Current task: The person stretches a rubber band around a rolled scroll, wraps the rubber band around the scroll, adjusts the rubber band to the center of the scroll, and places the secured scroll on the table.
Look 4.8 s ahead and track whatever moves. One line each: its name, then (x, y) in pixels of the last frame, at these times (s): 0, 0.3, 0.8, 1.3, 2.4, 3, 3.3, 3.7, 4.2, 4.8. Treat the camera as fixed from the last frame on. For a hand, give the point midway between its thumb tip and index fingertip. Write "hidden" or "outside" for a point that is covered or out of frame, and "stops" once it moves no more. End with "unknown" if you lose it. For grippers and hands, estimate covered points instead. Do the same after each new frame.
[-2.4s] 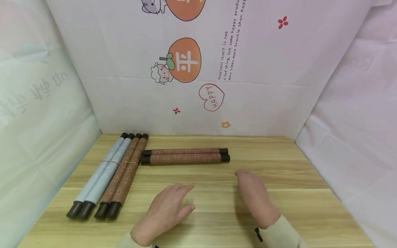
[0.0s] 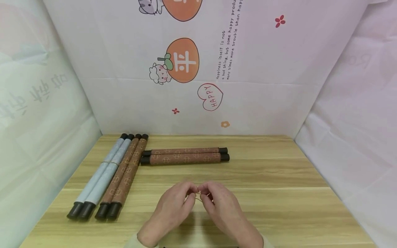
left hand: (199, 193) (200, 188) (204, 189) (202, 192) (202, 196) (205, 197) (202, 195) (202, 200) (203, 204) (205, 202)
right hand: (205, 194) (204, 194) (202, 193) (207, 188) (203, 200) (203, 203) (203, 202) (203, 197) (198, 196) (197, 193)

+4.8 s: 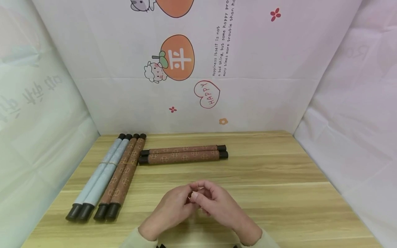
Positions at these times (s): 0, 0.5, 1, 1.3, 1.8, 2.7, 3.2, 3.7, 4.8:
brown patterned rolled scroll: (184, 155) (184, 155) (184, 155) (184, 155) (184, 154) (184, 155) (184, 157) (184, 161) (185, 166)
thin yellow rubber band: (190, 197) (204, 191) (205, 193) (206, 194) stops
left hand: (203, 200) (196, 183) (190, 164) (187, 160) (186, 157) (184, 155) (184, 158) (184, 161) (186, 165)

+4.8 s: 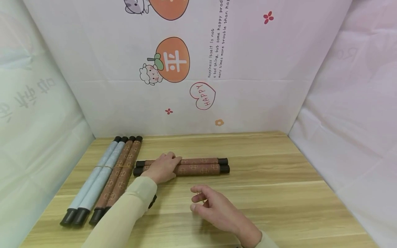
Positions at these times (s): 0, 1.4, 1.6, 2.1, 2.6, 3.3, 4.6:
brown patterned rolled scroll: (182, 167) (182, 168) (182, 169) (180, 168) (179, 169) (176, 176) (155, 193)
thin yellow rubber band: (202, 198) (202, 199) (202, 199) (203, 199) (204, 198) (210, 194) (223, 183)
left hand: (183, 166) (194, 169) (194, 169) (194, 167) (193, 166) (192, 174) (170, 188)
right hand: (194, 197) (194, 198) (194, 198) (195, 198) (197, 197) (204, 192) (223, 175)

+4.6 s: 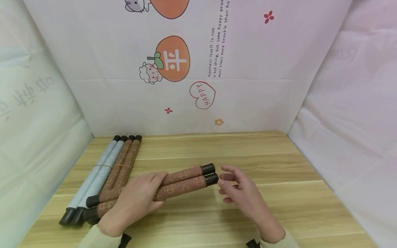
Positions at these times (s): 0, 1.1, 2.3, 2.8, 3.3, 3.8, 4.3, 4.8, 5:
brown patterned rolled scroll: (155, 192) (164, 197) (165, 200) (165, 201) (165, 201) (164, 200) (163, 198) (158, 194) (157, 194)
thin yellow rubber band: (223, 182) (215, 191) (211, 192) (210, 193) (208, 193) (207, 190) (205, 186) (205, 179) (204, 178)
left hand: (170, 187) (181, 196) (207, 196) (208, 198) (204, 196) (204, 194) (201, 190) (195, 179) (195, 177)
right hand: (222, 174) (213, 190) (210, 192) (210, 192) (212, 188) (213, 181) stops

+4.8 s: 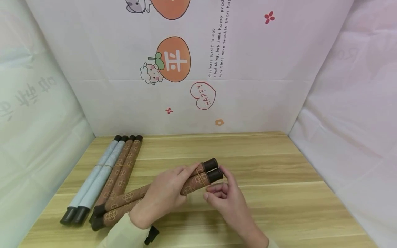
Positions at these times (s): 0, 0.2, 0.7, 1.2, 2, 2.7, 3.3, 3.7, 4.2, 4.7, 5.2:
brown patterned rolled scroll: (158, 194) (157, 194) (157, 192) (155, 192) (156, 196) (155, 194) (151, 192) (150, 190) (150, 188) (153, 188) (158, 189)
thin yellow rubber band: (205, 179) (204, 178) (200, 176) (197, 178) (200, 180) (196, 186) (195, 188) (197, 188) (199, 183) (202, 179) (206, 182)
left hand: (195, 180) (195, 177) (198, 176) (193, 173) (196, 180) (196, 178) (189, 171) (186, 169) (185, 167) (187, 167) (194, 174)
right hand: (216, 179) (216, 181) (206, 191) (206, 197) (204, 200) (204, 211) (208, 220) (215, 226) (227, 215) (230, 207) (235, 195)

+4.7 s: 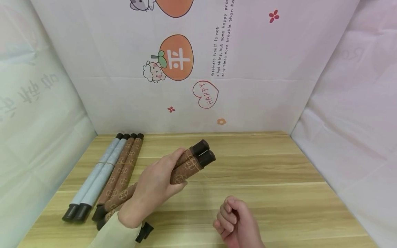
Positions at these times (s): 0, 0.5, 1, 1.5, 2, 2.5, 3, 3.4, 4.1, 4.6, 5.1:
brown patterned rolled scroll: (155, 186) (160, 187) (166, 189) (166, 189) (165, 190) (160, 190) (160, 193) (161, 192) (158, 196) stops
thin yellow rubber band: (204, 178) (208, 182) (216, 185) (221, 190) (221, 198) (225, 196) (218, 196) (216, 194) (211, 194) (208, 192) (209, 188)
left hand: (189, 165) (196, 173) (201, 178) (202, 181) (199, 186) (202, 189) (206, 192) (209, 194) (210, 194) (209, 194) (209, 198)
right hand: (232, 206) (237, 195) (241, 180) (236, 176) (233, 172) (222, 179) (216, 185) (213, 188) (212, 195) (212, 189) (212, 189)

